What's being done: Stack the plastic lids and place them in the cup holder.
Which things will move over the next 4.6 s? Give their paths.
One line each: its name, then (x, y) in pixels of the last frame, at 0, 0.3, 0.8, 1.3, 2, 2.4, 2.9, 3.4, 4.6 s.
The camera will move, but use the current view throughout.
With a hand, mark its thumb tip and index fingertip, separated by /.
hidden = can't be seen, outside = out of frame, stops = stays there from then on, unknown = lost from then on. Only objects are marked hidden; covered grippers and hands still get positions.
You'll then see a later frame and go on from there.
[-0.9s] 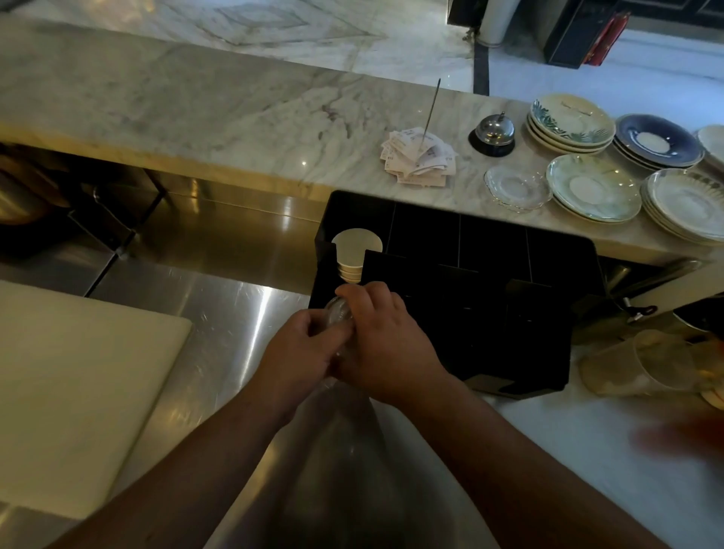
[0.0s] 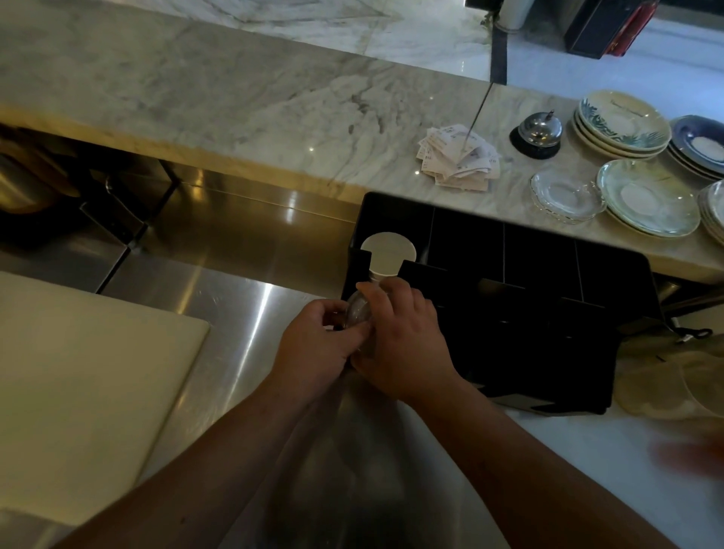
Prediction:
stack of clear plastic lids: (359, 314) (354, 314) (353, 318) (351, 322) (351, 327) (356, 331) (353, 341) (360, 338) (372, 326)
left hand: (368, 319)/(348, 302) (369, 321)/(347, 300) (363, 323)/(347, 297) (358, 332)/(342, 300) (355, 338)/(347, 304) (350, 350)/(345, 314) (344, 360)/(338, 337) (348, 354)/(347, 325) (348, 357)/(351, 336)
right hand: (349, 346)/(366, 283) (354, 344)/(365, 287) (355, 344)/(358, 293) (353, 345)/(359, 299) (356, 347)/(364, 297) (358, 351)/(367, 310) (359, 346)/(369, 313) (358, 348)/(363, 317) (369, 353)/(375, 322)

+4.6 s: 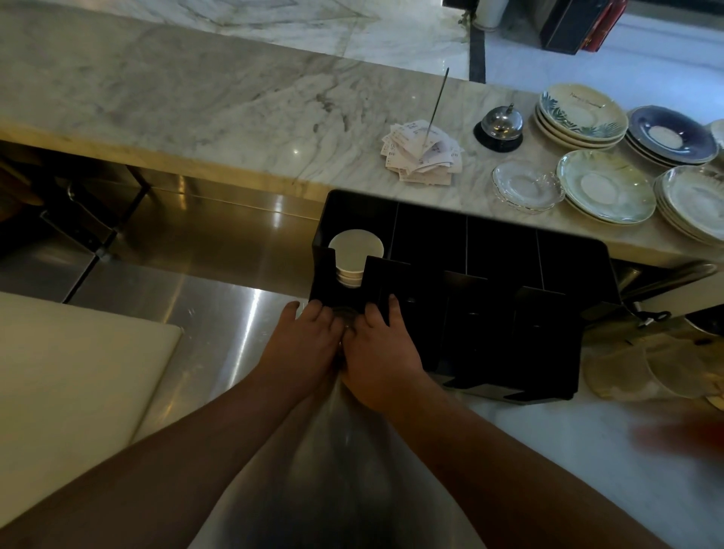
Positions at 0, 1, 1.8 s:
left hand: (321, 356)/(324, 335) (336, 364)/(335, 344) (350, 350)/(363, 312)
right hand: (340, 351)/(347, 320) (340, 358)/(345, 320) (365, 381)/(363, 347)

